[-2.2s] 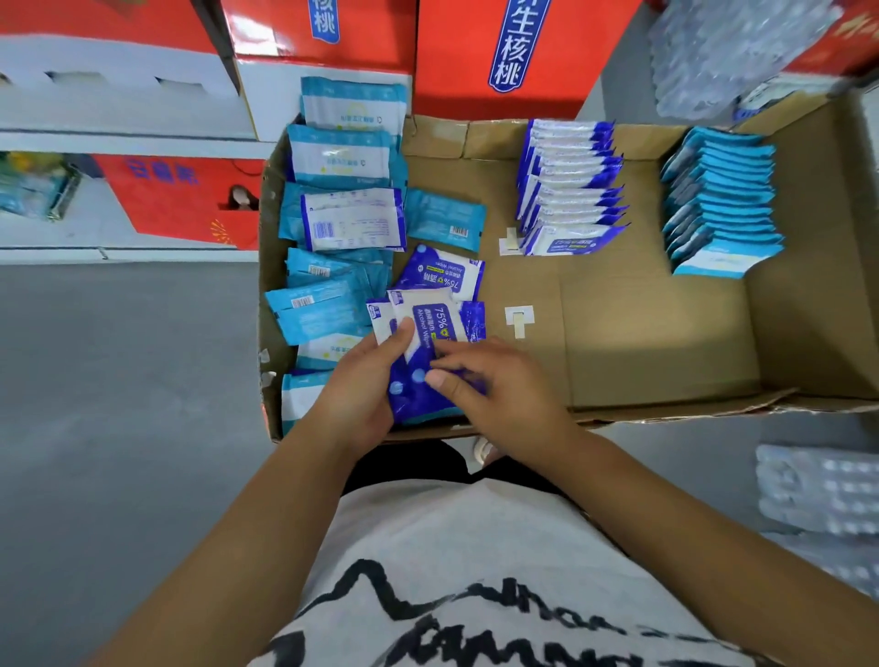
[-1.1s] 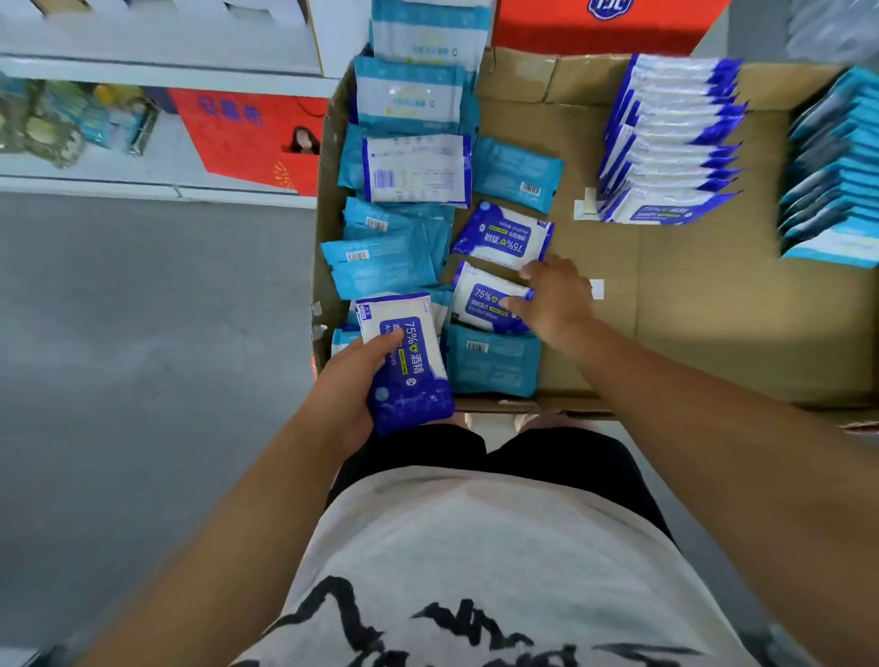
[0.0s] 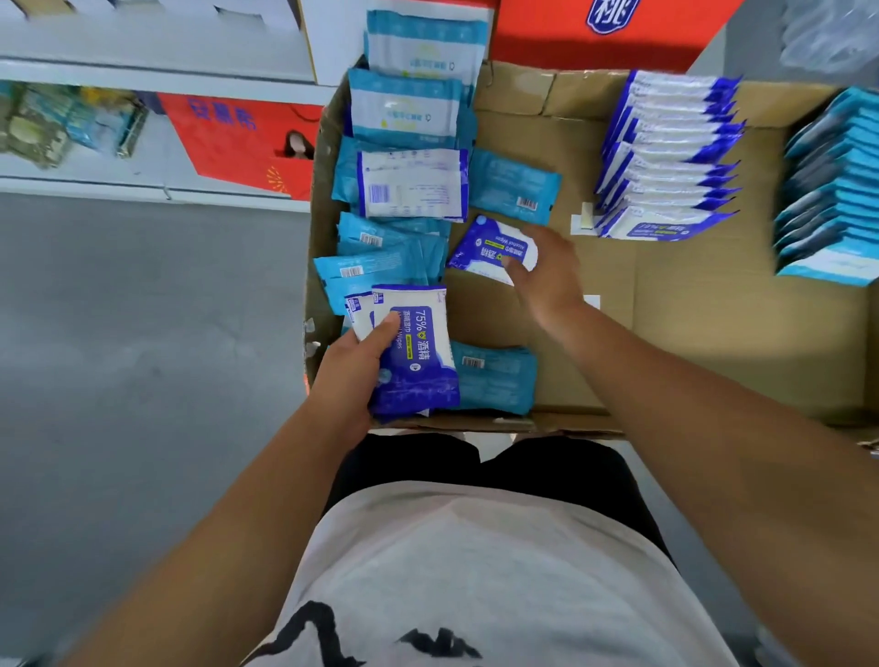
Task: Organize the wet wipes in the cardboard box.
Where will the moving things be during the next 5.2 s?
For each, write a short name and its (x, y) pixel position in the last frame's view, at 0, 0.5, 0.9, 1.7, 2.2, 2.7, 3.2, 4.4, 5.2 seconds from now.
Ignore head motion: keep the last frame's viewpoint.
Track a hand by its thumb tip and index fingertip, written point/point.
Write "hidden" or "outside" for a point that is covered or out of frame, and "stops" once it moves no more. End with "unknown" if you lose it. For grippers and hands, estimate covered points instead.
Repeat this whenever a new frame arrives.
bunch of purple alcohol wipe packs: (385, 355) (371, 354) (400, 338) (585, 365) (646, 369) (704, 352) (658, 249) (666, 254) (666, 254)
purple alcohol wipe pack: (415, 349) (385, 353) (471, 376) outside outside hidden hidden hidden hidden
purple alcohol wipe pack: (493, 250) (522, 298) (561, 359) (696, 338) (715, 363) (724, 352) hidden hidden hidden
teal wet wipe pack: (368, 274) (368, 274) (368, 274) (368, 274) (368, 274) (368, 274) (368, 274) (380, 256) (334, 298)
teal wet wipe pack: (385, 238) (385, 238) (385, 238) (385, 238) (385, 238) (385, 238) (385, 238) (400, 287) (424, 281)
left hand: (396, 318)/(391, 326) (376, 319)/(376, 322) (418, 307)/(409, 305) (644, 355)/(606, 326) (687, 343)/(655, 325) (723, 311)/(660, 319) (510, 392)/(489, 337) (363, 296)/(351, 291) (337, 315)/(361, 298)
right hand: (504, 260)/(521, 235) (516, 309)/(536, 301) (563, 376)/(578, 343) (690, 352)/(675, 326) (710, 358)/(717, 341) (704, 336)/(687, 313) (673, 272)/(638, 232) (421, 245)/(429, 255) (472, 289)/(469, 288)

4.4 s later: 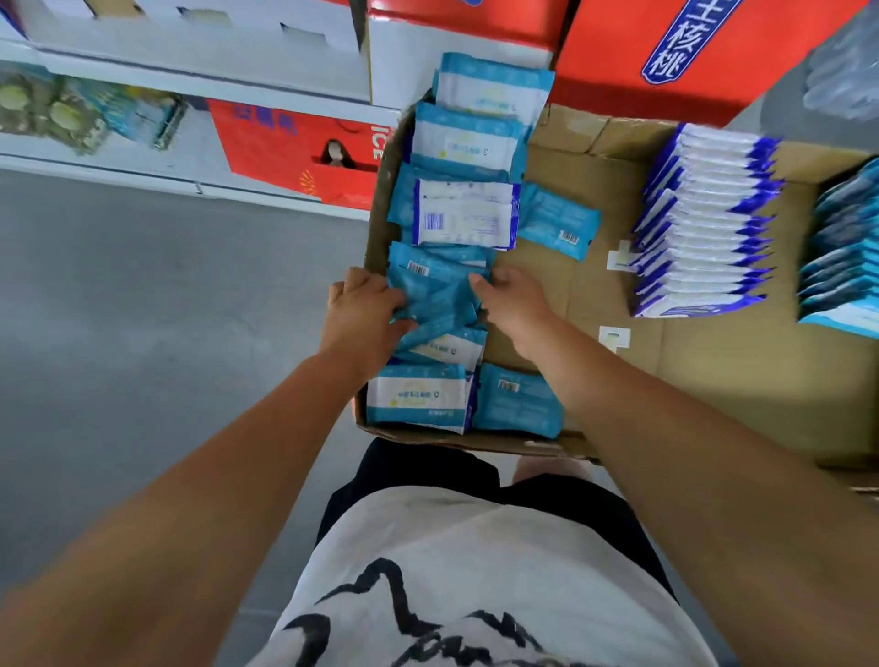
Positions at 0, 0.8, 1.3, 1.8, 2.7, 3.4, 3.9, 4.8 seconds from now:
teal wet wipe pack: (429, 279) (395, 322) (423, 324) (439, 324) (420, 335) (399, 324) (342, 364) (306, 398)
teal wet wipe pack: (446, 311) (479, 312) (549, 328) (523, 314) (448, 339) (448, 393) (385, 380) (339, 412)
teal wet wipe pack: hidden hidden (484, 328) hidden hidden hidden (476, 298) (437, 352)
left hand: (413, 317)/(400, 311) (403, 342)/(421, 325) (429, 310)/(422, 289) (435, 300)/(448, 271) (449, 324)/(453, 304) (380, 299)/(420, 296) (370, 365)/(363, 347) (333, 395)/(328, 373)
right hand: (471, 273)/(476, 281) (524, 324)/(520, 321) (620, 342)/(617, 355) (597, 344)/(592, 311) (496, 365)/(520, 322) (475, 386)/(467, 333) (492, 291)/(496, 281) (464, 361)/(476, 329)

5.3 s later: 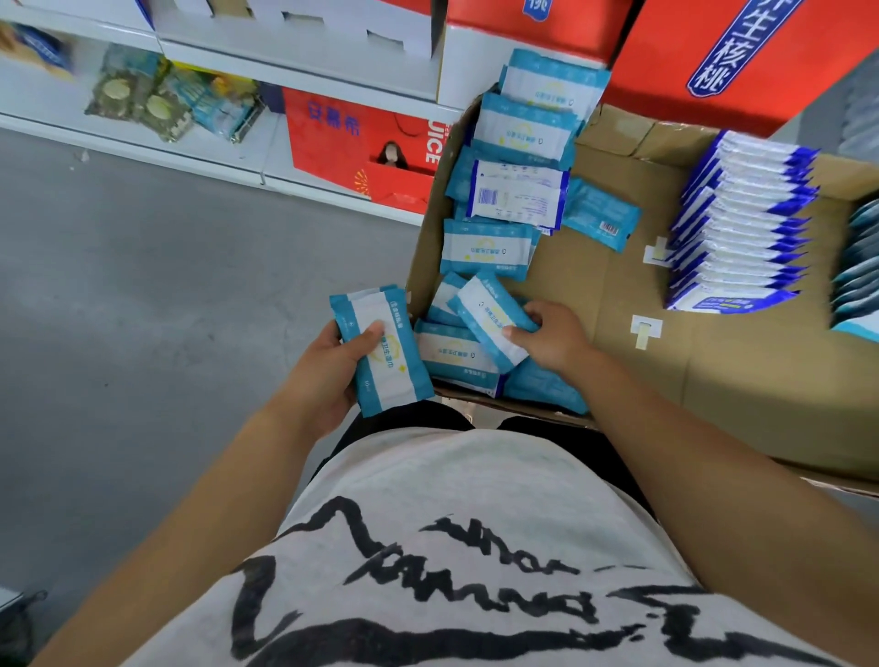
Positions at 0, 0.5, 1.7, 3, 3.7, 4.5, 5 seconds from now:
teal wet wipe pack: (493, 320) (424, 318) (373, 331) (366, 365) hidden hidden hidden
teal wet wipe pack: (456, 355) (456, 355) (455, 353) (393, 338) (430, 316) (444, 320) (584, 342)
teal wet wipe pack: (448, 300) (448, 300) (448, 300) (473, 306) (531, 295) (521, 338) (596, 351)
left hand: (379, 325)/(377, 315) (414, 297)/(416, 292) (360, 313)/(350, 309) (380, 337)/(370, 330) (415, 315)/(399, 305) (431, 309)/(410, 281) (585, 333)/(561, 294)
right hand: (503, 329)/(514, 325) (438, 329)/(438, 302) (476, 357)/(483, 340) (491, 318)/(510, 294) (567, 299)/(566, 297) (527, 286)/(531, 301) (654, 270)/(631, 292)

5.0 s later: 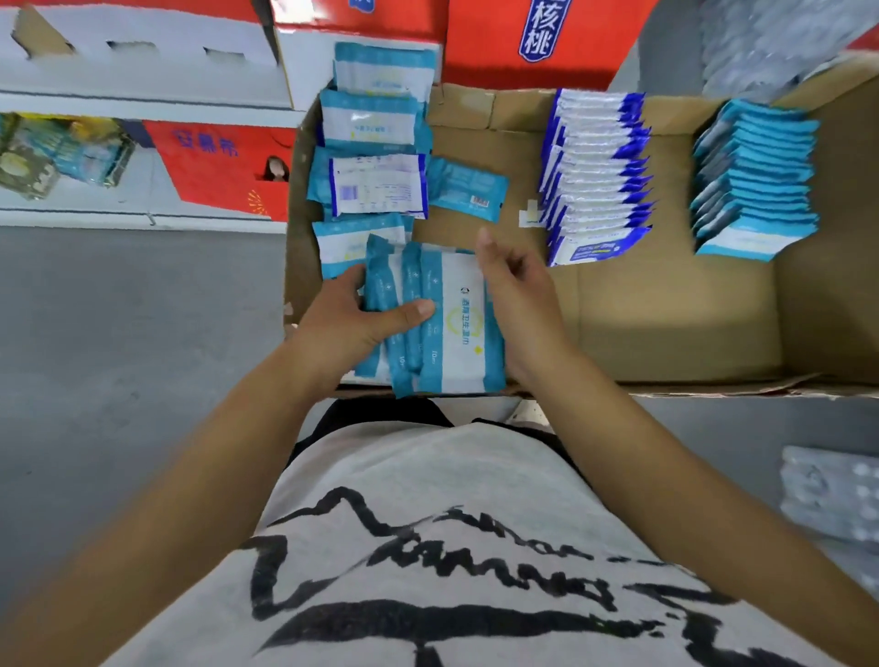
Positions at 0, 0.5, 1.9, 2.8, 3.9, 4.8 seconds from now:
teal wet wipe pack: (460, 320) (678, 327) (759, 290) stops
teal wet wipe pack: (457, 354) (457, 354) (457, 354) (449, 352) (461, 266) (408, 286)
left hand: (431, 305)/(412, 272) (707, 285)/(718, 288) (590, 344)/(567, 317) (358, 355)/(343, 321) (382, 271)/(401, 262) (378, 281)/(391, 261)
right hand: (471, 231)/(478, 257) (752, 282)/(691, 292) (720, 309)/(719, 271) (462, 353)/(473, 324) (475, 282)/(464, 280) (418, 301)/(412, 294)

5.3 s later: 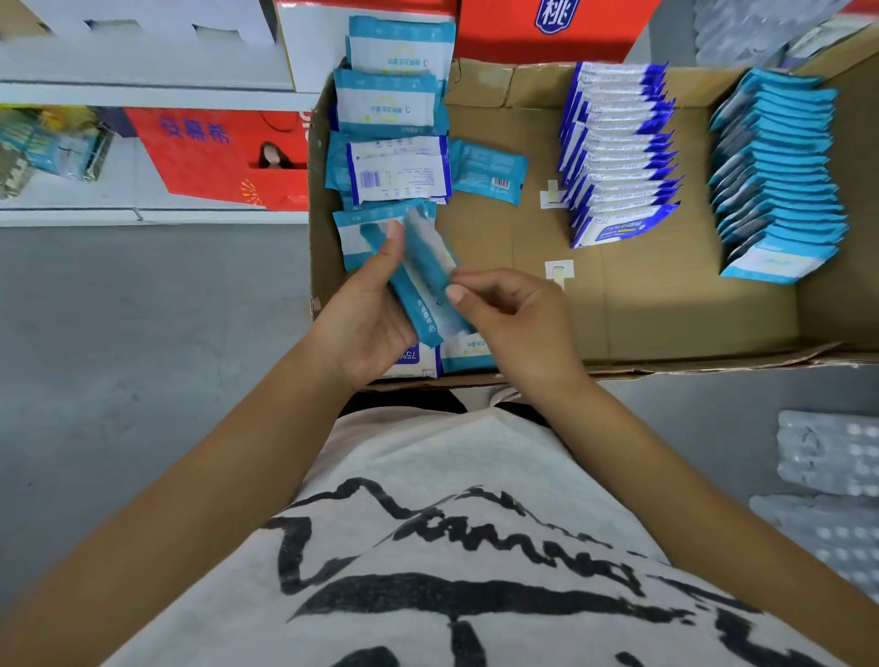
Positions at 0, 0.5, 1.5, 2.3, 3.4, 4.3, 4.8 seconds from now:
teal wet wipe pack: (437, 270) (415, 280) (365, 330) hidden hidden hidden hidden
teal wet wipe pack: (404, 282) (381, 269) hidden hidden hidden hidden hidden
teal wet wipe pack: (467, 352) (467, 352) (499, 303) (295, 360) (275, 316) (245, 309) hidden
teal wet wipe pack: (410, 296) (410, 296) (410, 296) (393, 296) (383, 270) (334, 328) (317, 340)
teal wet wipe pack: (360, 231) (360, 231) (360, 231) (360, 231) (360, 231) (376, 233) (387, 275)
left hand: (402, 233)/(433, 238) (416, 250)/(430, 251) (354, 286)/(369, 298) (311, 337)/(314, 339) (288, 299)/(296, 313) (322, 311)/(321, 314) (301, 322)/(282, 324)
right hand: (455, 293)/(453, 282) (449, 297)/(451, 295) (508, 316)/(520, 314) (412, 282)/(434, 273) (405, 261)/(414, 256) (382, 240)/(389, 212) (399, 289)/(412, 258)

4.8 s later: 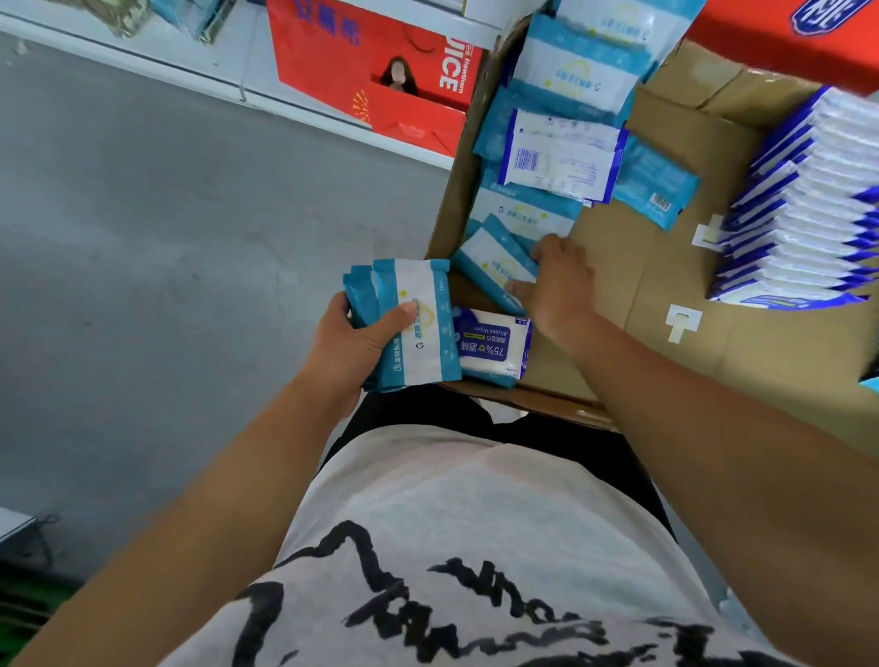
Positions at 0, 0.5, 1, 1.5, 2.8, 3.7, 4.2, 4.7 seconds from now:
teal wet wipe pack: (416, 322) (427, 303) hidden hidden hidden hidden hidden hidden
teal wet wipe pack: (497, 264) (508, 278) (452, 307) (428, 316) (703, 391) hidden hidden hidden
teal wet wipe pack: (526, 216) (526, 216) (526, 216) (510, 222) (817, 446) outside outside outside
left hand: (412, 305)/(386, 294) (426, 285)/(397, 276) (452, 284)/(416, 274) (423, 292)/(396, 291) (763, 386)/(716, 351) outside outside outside
right hand: (508, 286)/(534, 257) (515, 291)/(538, 248) (522, 259)/(517, 261) (528, 233)/(538, 237) (806, 398)/(781, 383) outside outside outside

